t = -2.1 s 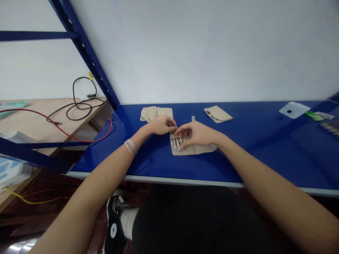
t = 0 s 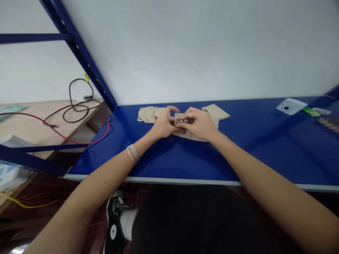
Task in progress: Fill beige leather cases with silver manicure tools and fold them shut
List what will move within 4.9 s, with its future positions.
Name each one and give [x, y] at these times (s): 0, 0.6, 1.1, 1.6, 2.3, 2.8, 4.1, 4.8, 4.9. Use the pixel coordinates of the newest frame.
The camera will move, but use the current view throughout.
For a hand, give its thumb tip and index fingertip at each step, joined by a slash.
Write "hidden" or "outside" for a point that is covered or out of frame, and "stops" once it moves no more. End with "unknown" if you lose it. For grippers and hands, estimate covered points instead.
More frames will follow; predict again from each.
beige leather case: [195, 133] [195, 134] [189, 152] [180, 166] [180, 162] [179, 143] [163, 107] stops
silver nail clipper: [179, 122] [182, 119] [190, 113] [179, 124] [176, 123] hidden hidden hidden hidden
silver nail clipper: [183, 122] [185, 121] [191, 116] [181, 125] [179, 127] hidden hidden hidden hidden
slim silver manicure tool: [186, 122] [189, 123] [192, 119] [183, 126] hidden hidden hidden hidden hidden
left hand: [184, 133]/[179, 112] [181, 135]/[182, 110] [166, 149]/[180, 136] [158, 155]/[178, 147] [157, 152]/[177, 144] [165, 137]/[172, 130] [157, 101]/[157, 102] stops
right hand: [178, 124]/[177, 121] [182, 114]/[185, 112] [189, 109]/[193, 109] [180, 119]/[183, 121] [180, 128]/[179, 128] [186, 119]/[182, 119] [187, 120]/[183, 116] [176, 123]/[176, 124] [177, 123]/[175, 123]

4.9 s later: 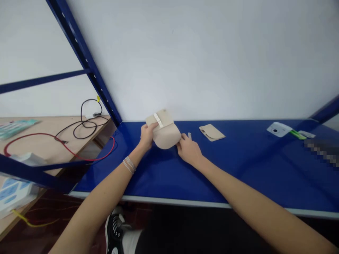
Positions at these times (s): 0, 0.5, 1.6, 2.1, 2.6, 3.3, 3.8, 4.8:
beige leather case: [164, 129] [174, 149] [175, 166] [175, 166] [175, 166] [175, 168] [175, 169] [178, 157]
silver nail clipper: hidden hidden [182, 137] [183, 138] [181, 138] [178, 146] [178, 148] [179, 140]
left hand: [158, 123]/[159, 122] [171, 136]/[172, 138] unknown
right hand: [178, 142]/[176, 141] [184, 141]/[180, 138] [185, 139]/[182, 137] [185, 138]/[182, 137] [184, 139]/[181, 137] [181, 148]/[178, 147] [182, 151]/[180, 150] [182, 141]/[180, 141]

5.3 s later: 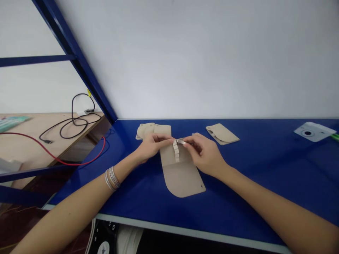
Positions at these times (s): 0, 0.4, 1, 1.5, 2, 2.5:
beige leather case: [181, 170] [180, 176] [180, 179] [177, 174] [177, 177] [177, 172]
silver nail clipper: [181, 142] [180, 145] [177, 148] [177, 145] [175, 147] [173, 145]
right hand: [186, 145]/[182, 144] [185, 146]/[180, 146] [182, 150]/[179, 150] [187, 146]/[179, 143] [190, 140]/[186, 138] [190, 144]/[188, 145]

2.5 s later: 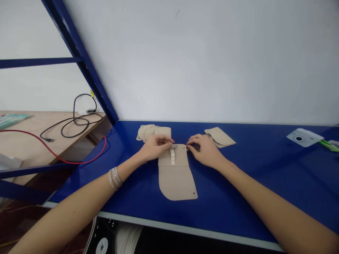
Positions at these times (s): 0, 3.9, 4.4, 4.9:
beige leather case: [176, 172] [185, 172] [186, 171] [181, 170]
left hand: [174, 144]/[174, 144] [174, 157]/[176, 146] [174, 156]/[177, 146] [177, 155]/[175, 143]

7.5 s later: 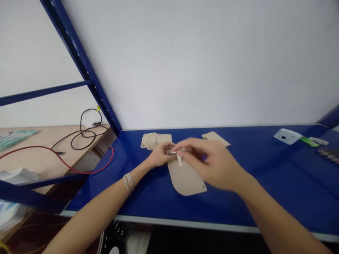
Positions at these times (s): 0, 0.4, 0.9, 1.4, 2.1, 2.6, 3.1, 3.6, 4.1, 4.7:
beige leather case: [184, 175] [184, 167] [182, 168] [183, 168] [183, 167] [183, 167] [184, 168] stops
left hand: [179, 158]/[179, 149] [177, 155]/[175, 144] [180, 151]/[178, 145] [179, 154]/[178, 144] stops
right hand: [192, 169]/[184, 167] [186, 155]/[184, 153] [183, 154]/[182, 154] [186, 152]/[183, 153] [188, 150]/[186, 150] [188, 150]/[186, 150] [188, 150]/[186, 151] [186, 150]/[184, 152] [182, 153]/[182, 154] [182, 150]/[182, 152]

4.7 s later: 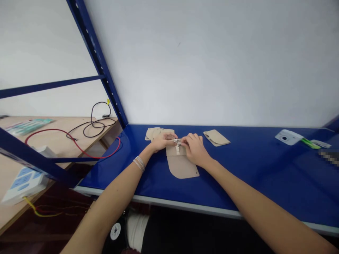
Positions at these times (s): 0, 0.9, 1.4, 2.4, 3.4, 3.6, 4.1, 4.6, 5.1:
beige leather case: [182, 161] [182, 160] [181, 158] [181, 160] [183, 154] [184, 155] [183, 156] stops
slim silver manicure tool: hidden hidden hidden hidden [192, 136] [186, 141] [185, 144] stops
right hand: [183, 143]/[182, 144] [182, 143]/[181, 144] [184, 145]/[184, 144] [182, 144]/[181, 144] [196, 137]/[195, 136] [188, 141]/[187, 140] [186, 144]/[184, 143] [182, 147]/[182, 148] [184, 145]/[182, 147]

